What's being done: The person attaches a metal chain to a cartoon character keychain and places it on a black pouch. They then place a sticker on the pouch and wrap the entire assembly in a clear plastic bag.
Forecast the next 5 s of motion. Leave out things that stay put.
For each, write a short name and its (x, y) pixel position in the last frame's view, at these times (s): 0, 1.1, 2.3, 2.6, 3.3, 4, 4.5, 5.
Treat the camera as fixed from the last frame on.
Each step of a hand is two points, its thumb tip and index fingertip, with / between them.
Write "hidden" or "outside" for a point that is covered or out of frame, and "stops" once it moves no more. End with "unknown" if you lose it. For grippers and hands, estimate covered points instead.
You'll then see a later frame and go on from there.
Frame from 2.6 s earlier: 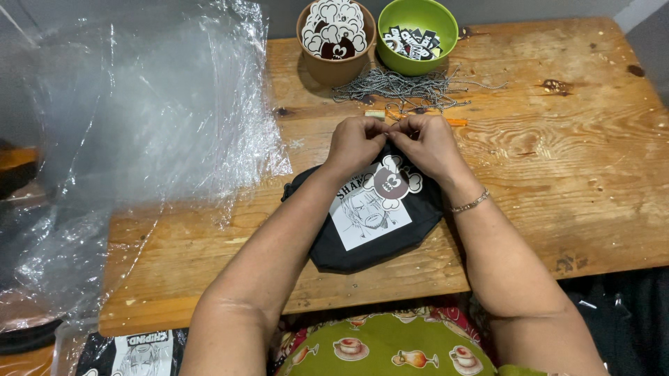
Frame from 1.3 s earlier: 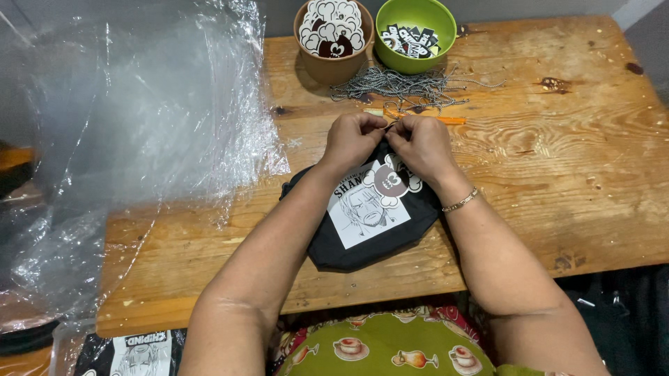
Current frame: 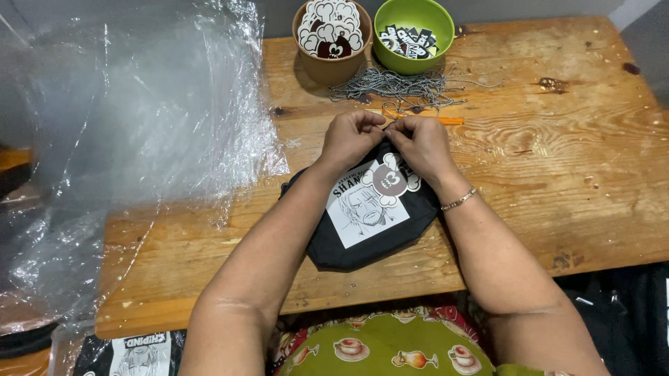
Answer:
left hand: (381, 137)/(385, 122) (382, 137)/(379, 122) (381, 136)/(383, 117) (381, 135)/(383, 117) (375, 136)/(374, 110) (378, 136)/(382, 117) stops

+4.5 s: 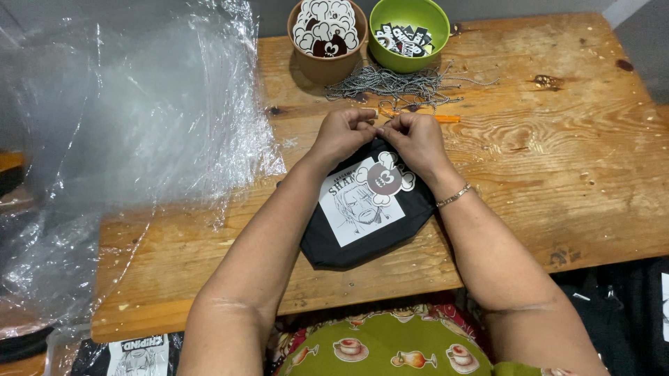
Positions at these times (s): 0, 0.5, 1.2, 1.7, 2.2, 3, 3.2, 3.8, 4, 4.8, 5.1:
skull and crossbones keychain tag: (384, 178) (384, 178) (385, 179) (385, 180) (384, 177) (400, 171) (401, 171) (402, 166) (401, 162) (400, 158) (398, 151)
short metal ball chain: (377, 128) (378, 127) (378, 126) (377, 129) (381, 125) (404, 131) (407, 136) (408, 130) (401, 120) (402, 114) (398, 110)
left hand: (375, 137)/(378, 115) (378, 135)/(382, 115) (380, 130)/(385, 118) (372, 126)/(377, 115) (375, 116)/(378, 101) (398, 138)/(403, 133) (407, 144)/(411, 139) (399, 139)/(394, 142) (393, 127)/(387, 143) (393, 131)/(403, 127) (388, 127)/(396, 106)
right hand: (379, 132)/(380, 130) (383, 128)/(383, 130) (381, 127)/(381, 134) (381, 135)/(380, 133) (380, 134)/(381, 128) (425, 86)/(409, 80) (423, 88)/(409, 81) (415, 96)/(426, 79) (406, 115)/(416, 100) (409, 102)/(408, 107) (407, 106)/(397, 117)

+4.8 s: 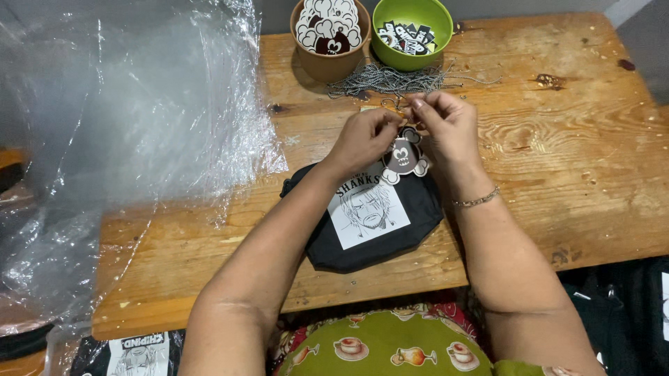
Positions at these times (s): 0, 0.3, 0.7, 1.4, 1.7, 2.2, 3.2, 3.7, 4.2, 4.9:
skull and crossbones keychain tag: (401, 157) (400, 150) (402, 153) (392, 161) (391, 163) stops
short metal ball chain: (405, 113) (401, 109) (398, 110) (398, 121) (400, 118) (401, 114) (396, 122) (391, 124) (389, 136) (404, 117)
left hand: (395, 130)/(405, 125) (390, 126)/(398, 105) (391, 120)/(401, 97) (397, 120)/(403, 98) (401, 117)/(401, 94) (400, 113)/(403, 99) (392, 124)/(395, 113) (388, 115)/(383, 97) (376, 106)/(372, 99) (406, 115)/(404, 106)
right hand: (411, 101)/(411, 106) (409, 104)/(399, 116) (396, 113)/(392, 115) (395, 130)/(388, 128) (398, 131)/(388, 133) (397, 115)/(392, 122) (400, 127)/(395, 121) (395, 125)/(392, 122) (392, 150)/(394, 143) (394, 138)/(395, 145)

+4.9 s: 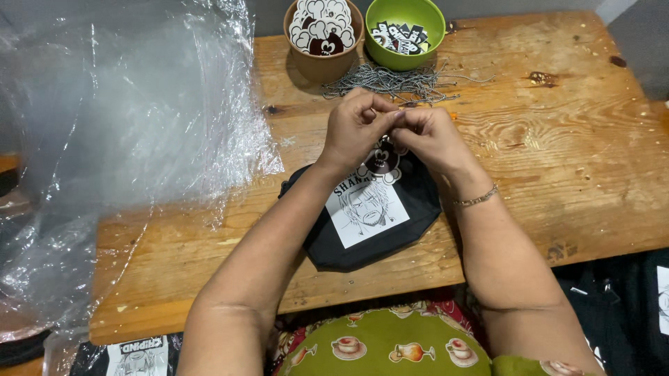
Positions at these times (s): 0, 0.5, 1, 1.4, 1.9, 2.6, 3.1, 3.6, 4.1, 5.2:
skull and crossbones keychain tag: (382, 160) (387, 155) (389, 157) (389, 155) (396, 160) (388, 161) (395, 165) (397, 164) (392, 162) (392, 176)
short metal ball chain: (398, 116) (402, 112) (399, 116) (399, 122) (390, 119) (394, 118) (391, 118) (389, 122) (385, 142) (397, 146)
left hand: (400, 114)/(399, 105) (398, 119)/(401, 107) (396, 120)/(391, 123) (398, 125)/(399, 123) (386, 114)/(395, 114) (390, 127)/(398, 99) (387, 116)/(395, 117) (386, 118)/(387, 117) (371, 105)/(372, 108) (374, 192)/(364, 167)
right hand: (390, 137)/(390, 144) (400, 115)/(402, 125) (400, 117)/(400, 124) (396, 128)/(398, 111) (395, 119)/(392, 119) (391, 121)/(395, 112) (393, 114)/(396, 123) (386, 117)/(393, 125) (394, 173)/(397, 167) (404, 160)/(408, 149)

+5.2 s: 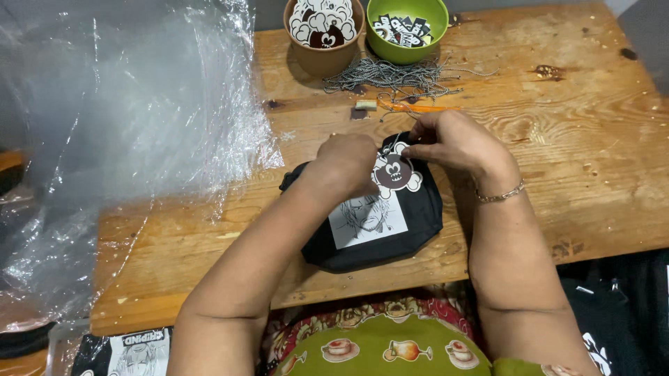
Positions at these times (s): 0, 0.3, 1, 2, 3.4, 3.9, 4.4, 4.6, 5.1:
black pouch with white print: (364, 208) (363, 204) (372, 197) (381, 193) (383, 193) (381, 188) (374, 174) stops
skull and crossbones keychain tag: (393, 171) (393, 170) (405, 163) (421, 163) (418, 165) (414, 160) (404, 146) stops
short metal ball chain: (398, 141) (399, 139) (411, 134) hidden hidden hidden hidden hidden hidden
left hand: (375, 188)/(365, 163) (384, 207)/(358, 158) (401, 212)/(385, 157) (407, 212)/(382, 151) (405, 194)/(368, 136) (403, 200)/(367, 145) (401, 192)/(362, 134) (399, 192)/(366, 132) (402, 193)/(368, 135)
right hand: (405, 156)/(409, 144) (407, 157)/(408, 143) (419, 134)/(414, 132) (402, 167)/(412, 133) (389, 140)/(406, 153) (389, 150)/(399, 137) (389, 154)/(390, 126) (390, 166)/(391, 129) (389, 159)/(383, 123)

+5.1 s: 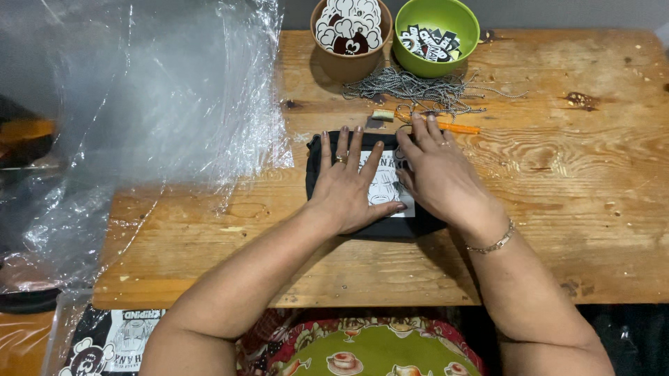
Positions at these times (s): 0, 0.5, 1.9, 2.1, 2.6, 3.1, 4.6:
black and white lettered sticker: hidden hidden hidden hidden (436, 25) (432, 12) (410, 45)
right hand: (398, 171)/(396, 134) (440, 140)/(426, 127) (420, 54)/(459, 37) (435, 56)/(460, 36) (451, 42)/(451, 37) (437, 36)/(435, 20) (402, 66)/(440, 85)

